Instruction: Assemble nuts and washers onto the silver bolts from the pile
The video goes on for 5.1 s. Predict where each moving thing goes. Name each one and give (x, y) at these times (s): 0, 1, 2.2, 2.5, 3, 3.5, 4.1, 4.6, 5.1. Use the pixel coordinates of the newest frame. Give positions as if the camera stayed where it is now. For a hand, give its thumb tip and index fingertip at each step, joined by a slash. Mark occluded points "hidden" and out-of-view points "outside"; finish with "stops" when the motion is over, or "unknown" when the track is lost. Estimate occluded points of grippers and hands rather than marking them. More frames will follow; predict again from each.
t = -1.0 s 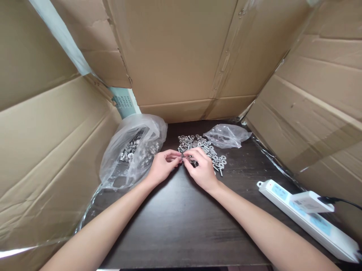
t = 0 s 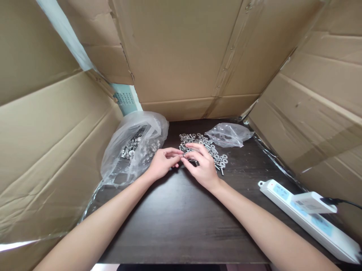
silver bolt: (183, 156) (175, 162) (181, 156) (181, 155) (183, 155) (182, 155) (185, 157) (181, 153) (182, 154)
silver washer: hidden (171, 152) (180, 155) (180, 155) (181, 155) (182, 155) hidden hidden hidden
left hand: (183, 156)/(183, 155) (175, 150)/(174, 149) (180, 154)/(182, 154) (180, 155)/(182, 153) (182, 157)/(184, 155) (182, 156)/(182, 157) (185, 153)/(184, 162) (181, 151)/(182, 155) (181, 153)/(184, 153)
right hand: (184, 157)/(183, 159) (177, 167)/(176, 162) (181, 161)/(179, 161) (184, 158)/(179, 159) (184, 158)/(181, 157) (185, 156)/(182, 157) (184, 158)/(183, 160) (191, 152)/(188, 150) (186, 139)/(186, 143)

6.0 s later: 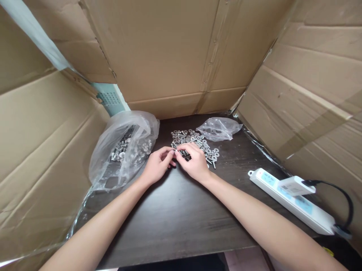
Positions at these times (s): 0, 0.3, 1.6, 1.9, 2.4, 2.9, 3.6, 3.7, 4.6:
left hand: (176, 151)/(177, 153) (176, 151)/(177, 152) (176, 154)/(175, 153) (177, 155)/(176, 154) (179, 159)/(179, 156) stops
right hand: (177, 151)/(176, 153) (178, 153)/(175, 150) (173, 156)/(184, 166) (175, 154)/(180, 154) (180, 151)/(184, 162) (179, 151)/(185, 162) (179, 150)/(183, 161) (179, 150)/(183, 161) (180, 151)/(178, 158)

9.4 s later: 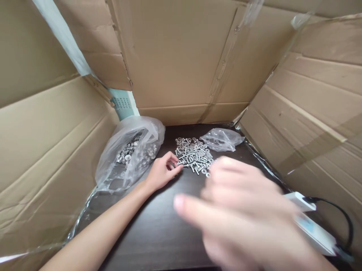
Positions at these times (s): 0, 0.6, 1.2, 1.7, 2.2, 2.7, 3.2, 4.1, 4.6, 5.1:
right hand: (196, 194)/(184, 199) (184, 163)/(181, 165) (187, 159)/(185, 169) (185, 163)/(186, 172) (186, 162)/(185, 167) (185, 162)/(185, 168) (185, 165)/(185, 169) (186, 161)/(185, 170) (184, 163)/(184, 169) (184, 164)/(184, 169)

